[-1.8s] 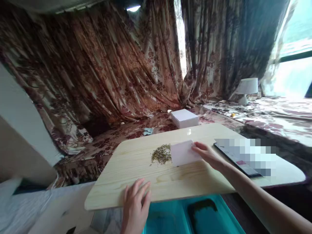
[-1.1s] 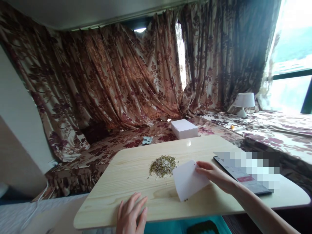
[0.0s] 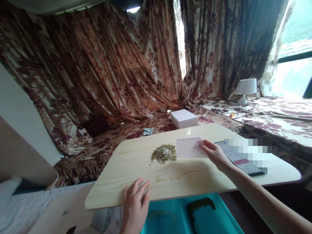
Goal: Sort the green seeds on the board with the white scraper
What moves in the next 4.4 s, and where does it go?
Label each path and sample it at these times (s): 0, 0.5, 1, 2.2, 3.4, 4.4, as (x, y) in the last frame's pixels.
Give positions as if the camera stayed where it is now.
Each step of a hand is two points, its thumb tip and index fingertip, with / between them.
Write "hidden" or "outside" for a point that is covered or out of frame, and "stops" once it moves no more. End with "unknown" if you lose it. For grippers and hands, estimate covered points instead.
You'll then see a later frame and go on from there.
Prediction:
white plastic scraper: (191, 148) (185, 148) (187, 148) (189, 150) (197, 170) (189, 151)
right hand: (198, 144)/(194, 141) (191, 143)/(190, 143) (193, 142)/(190, 141) (197, 145)/(193, 144) (200, 158)/(197, 159) (195, 145)/(192, 144)

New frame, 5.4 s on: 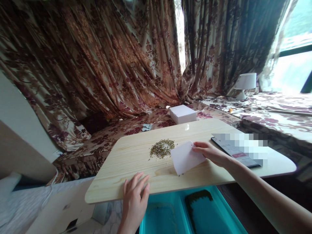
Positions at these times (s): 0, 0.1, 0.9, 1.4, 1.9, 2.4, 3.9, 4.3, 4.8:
white plastic scraper: (187, 157) (189, 162) (185, 143) (186, 143) (185, 145) (185, 145) (182, 151) (185, 155) (191, 161)
right hand: (191, 148)/(189, 150) (193, 150)/(191, 152) (192, 139)/(191, 139) (193, 140)/(192, 139) (191, 140)/(190, 140) (192, 140)/(190, 139) (187, 144)/(186, 144) (189, 146)/(189, 147) (195, 150)/(192, 151)

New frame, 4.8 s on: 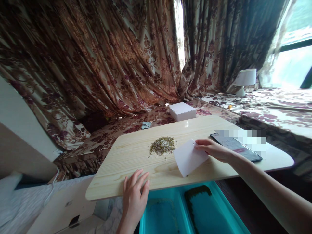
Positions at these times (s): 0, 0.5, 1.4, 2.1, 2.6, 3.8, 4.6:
white plastic scraper: (190, 157) (194, 159) (174, 145) (180, 144) (175, 144) (181, 142) (183, 142)
right hand: (194, 147)/(191, 148) (199, 146)/(196, 148) (181, 138)/(179, 139) (186, 137)/(185, 138) (181, 139)/(179, 139) (187, 135)/(186, 136) (189, 136)/(187, 136)

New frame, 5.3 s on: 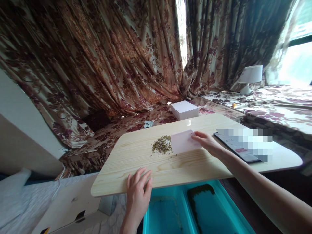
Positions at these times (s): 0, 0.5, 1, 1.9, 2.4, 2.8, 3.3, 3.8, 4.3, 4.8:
white plastic scraper: (185, 142) (192, 155) (182, 140) (180, 142) (179, 144) (179, 145) (182, 147) (190, 156) (183, 147) (180, 151)
right hand: (190, 136)/(190, 137) (196, 144)/(194, 146) (189, 134)/(187, 135) (185, 135)/(184, 136) (184, 136)/(185, 137) (185, 137)/(184, 138) (187, 138)/(186, 140) (195, 145)/(192, 146) (191, 139)/(189, 141) (184, 142)/(184, 143)

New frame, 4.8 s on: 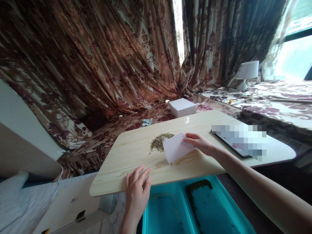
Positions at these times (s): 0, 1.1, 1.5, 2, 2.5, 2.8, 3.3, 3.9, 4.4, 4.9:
white plastic scraper: (178, 148) (191, 143) (188, 144) (184, 146) (183, 153) (182, 150) (183, 153) (176, 156) (178, 156) (179, 150)
left hand: (148, 176)/(150, 169) (147, 184)/(149, 174) (147, 183)/(149, 174) (131, 157)/(126, 149) (136, 154)/(133, 148) stops
right hand: (182, 139)/(182, 140) (199, 144)/(197, 142) (196, 145)/(195, 142) (192, 147)/(194, 145) (190, 151)/(191, 147) (189, 148)/(189, 145) (190, 150)/(191, 147) (182, 152)/(183, 149) (185, 153)/(185, 152) (184, 146)/(185, 145)

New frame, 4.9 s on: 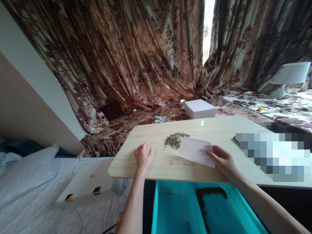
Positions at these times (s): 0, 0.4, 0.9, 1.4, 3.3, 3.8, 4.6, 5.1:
white plastic scraper: (196, 151) (193, 160) (210, 147) (209, 147) (206, 148) stops
teal divided plastic tray: (199, 212) (199, 212) (199, 212) (199, 212) (217, 220) outside (209, 229) (209, 228)
left hand: (150, 148)/(148, 142) (151, 148)/(149, 143) (153, 149)/(154, 147) (157, 153)/(157, 148) (175, 214)/(170, 188) (167, 213)/(165, 197) (160, 195)/(158, 190) (162, 194)/(161, 190)
right hand: (204, 148)/(204, 148) (204, 158)/(203, 156) (218, 144)/(218, 140) (216, 143)/(220, 139) unknown

